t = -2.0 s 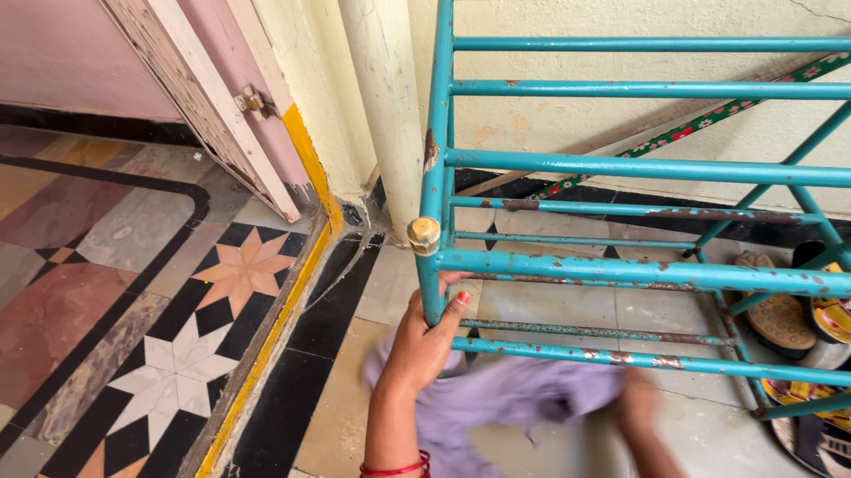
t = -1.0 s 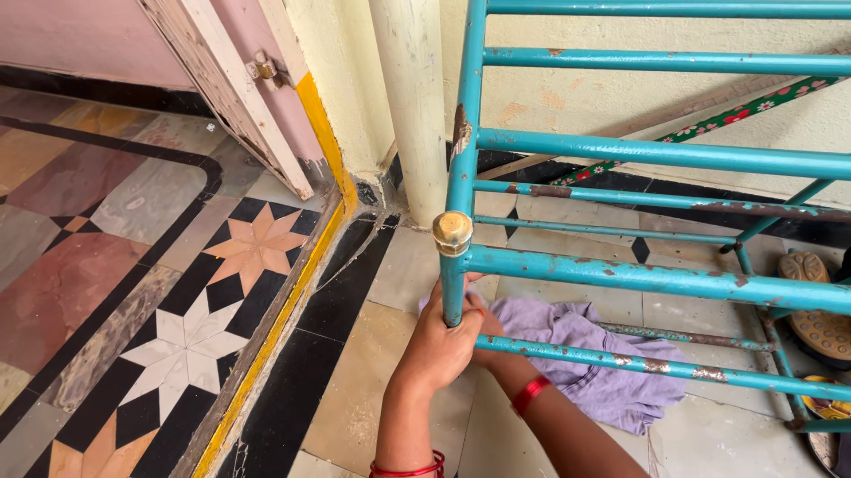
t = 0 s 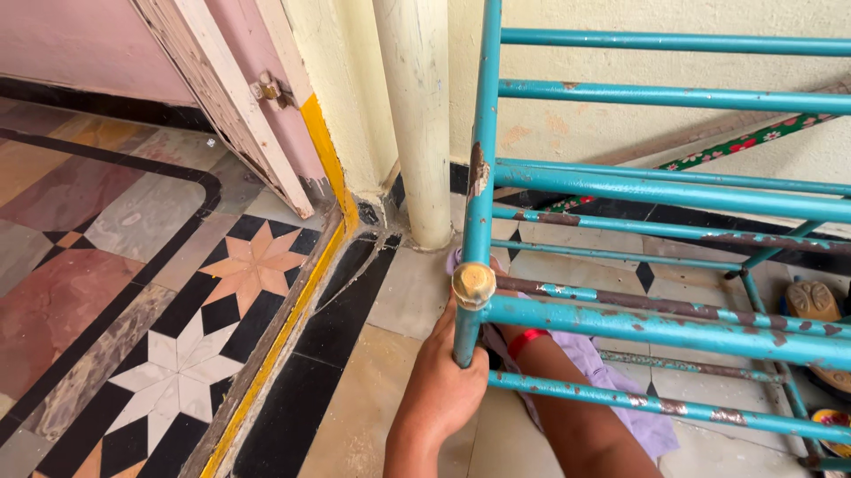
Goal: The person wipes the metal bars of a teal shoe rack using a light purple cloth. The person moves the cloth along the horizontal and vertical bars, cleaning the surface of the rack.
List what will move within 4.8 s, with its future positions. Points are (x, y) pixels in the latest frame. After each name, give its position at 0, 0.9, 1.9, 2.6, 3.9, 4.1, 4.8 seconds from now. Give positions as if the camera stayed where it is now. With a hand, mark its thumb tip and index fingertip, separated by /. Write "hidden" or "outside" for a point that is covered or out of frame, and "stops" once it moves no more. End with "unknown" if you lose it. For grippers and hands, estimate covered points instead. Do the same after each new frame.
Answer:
light purple cloth: (592, 374) (585, 367) (586, 364) (605, 361) (649, 410) (600, 408) (689, 436)
left hand: (470, 350)/(473, 283) (466, 307)/(463, 305) (471, 301)/(468, 295) (469, 291)/(470, 299) (471, 294)/(471, 295) (472, 289)/(473, 293) (476, 289)/(477, 293)
right hand: (461, 282)/(458, 258) (466, 282)/(457, 256) (488, 290)/(489, 272) (541, 273)/(564, 252) (560, 313)/(560, 315) (468, 353)/(465, 330) (569, 367)/(567, 337)

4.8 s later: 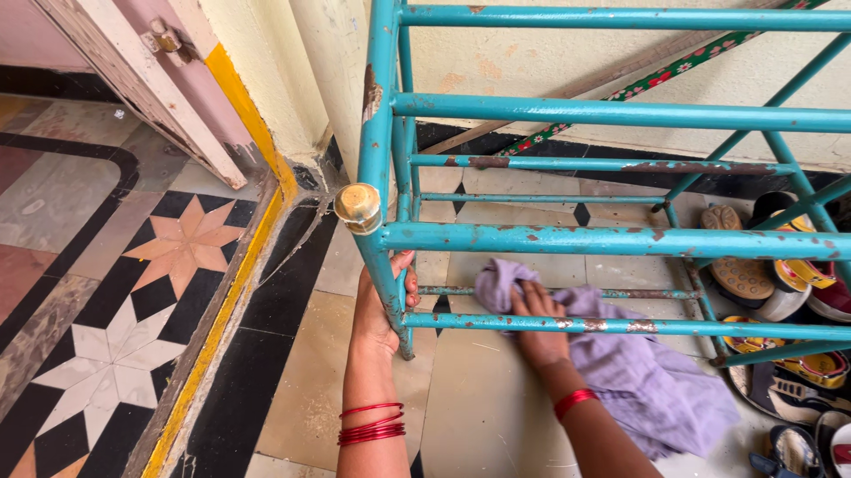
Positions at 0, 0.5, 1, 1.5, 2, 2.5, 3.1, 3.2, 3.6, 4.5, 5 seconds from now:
light purple cloth: (625, 365) (737, 393) (712, 383) (813, 352) (803, 361) (766, 373) (729, 380) (725, 387) (664, 374) (690, 309) (589, 286)
left hand: (409, 250)/(413, 254) (343, 266)/(327, 252) (645, 327)/(623, 280) (613, 324)/(573, 295) (607, 333)/(571, 290) (613, 336)/(562, 307) (589, 332)/(537, 301) (590, 335)/(536, 302) (616, 320)/(578, 308) (618, 329)/(582, 314) (567, 340)/(506, 295)
right hand: (518, 316)/(515, 287) (677, 341)/(692, 322) (832, 348)/(806, 325) outside outside (642, 340)/(700, 305) (744, 342)/(774, 317) (675, 349)/(701, 315) (679, 354)/(686, 301) (553, 238)/(544, 210) (432, 214)/(419, 198)

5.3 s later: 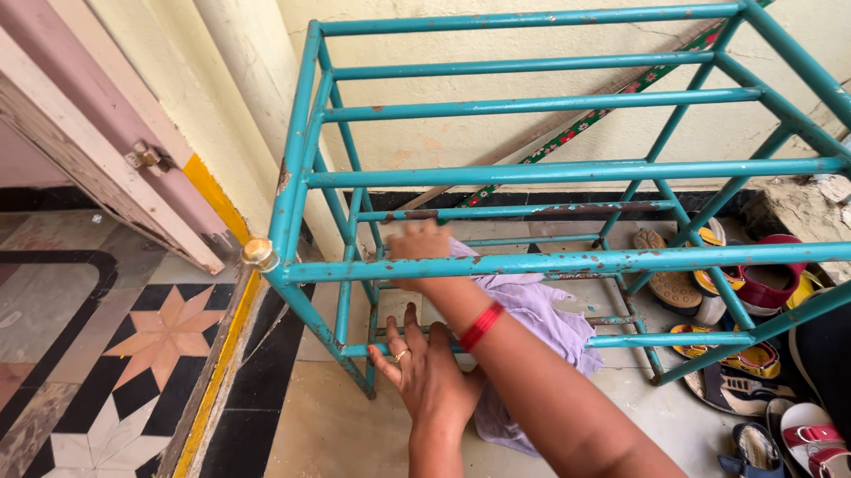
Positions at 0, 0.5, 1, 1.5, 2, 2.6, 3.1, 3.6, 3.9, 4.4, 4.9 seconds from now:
light purple cloth: (525, 312) (508, 322) (517, 335) (588, 366) (628, 378) (546, 305) (550, 314) (614, 350) (637, 341) (660, 320) (637, 311)
left hand: (492, 359)/(444, 331) (482, 346)/(433, 303) (490, 361)/(449, 327) (495, 355)/(446, 338) (477, 330)/(444, 337) (482, 341)/(418, 278) (488, 330)/(413, 281) (487, 331)/(415, 281) (484, 331)/(415, 282) (478, 322)/(434, 295) (642, 279)/(607, 239)
right hand: (386, 262)/(391, 239) (338, 268)/(355, 252) (378, 290)/(376, 262) (519, 284)/(520, 258) (659, 267)/(663, 237) (397, 185)/(393, 154) (456, 224)/(450, 204) (569, 219)/(570, 200) (639, 208)/(649, 185) (671, 303)/(692, 268) (679, 316)/(675, 281)

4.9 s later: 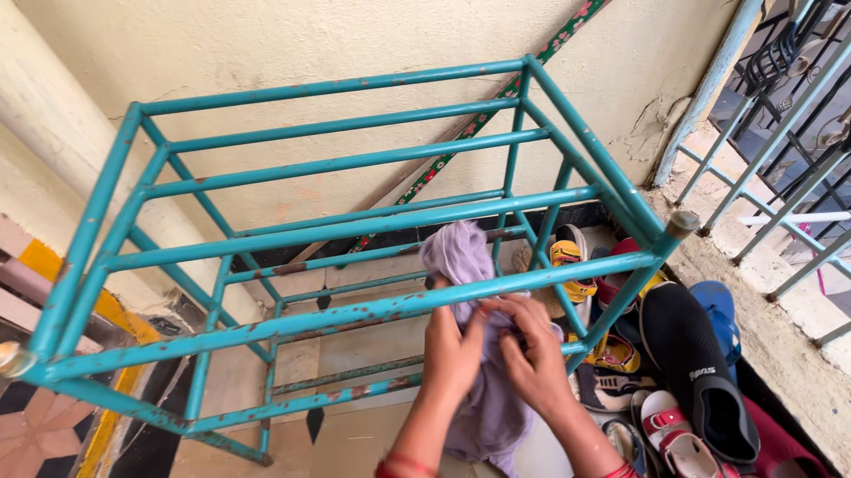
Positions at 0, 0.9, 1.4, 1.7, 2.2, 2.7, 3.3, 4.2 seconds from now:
light purple cloth: (481, 339) (529, 299) (528, 305) (516, 324) (518, 314) (547, 298) (540, 309) (515, 325)
left hand: (483, 308)/(453, 275) (533, 219)/(490, 184) (533, 212)/(509, 198) (528, 225)/(511, 214) (508, 217)/(506, 210) (561, 183)/(543, 160) (548, 230)/(522, 206) (542, 262)/(509, 249)
right hand: (515, 337)/(503, 307) (632, 300)/(579, 318) (623, 296)/(568, 319) (603, 298)/(556, 330) (617, 299)/(565, 321) stops

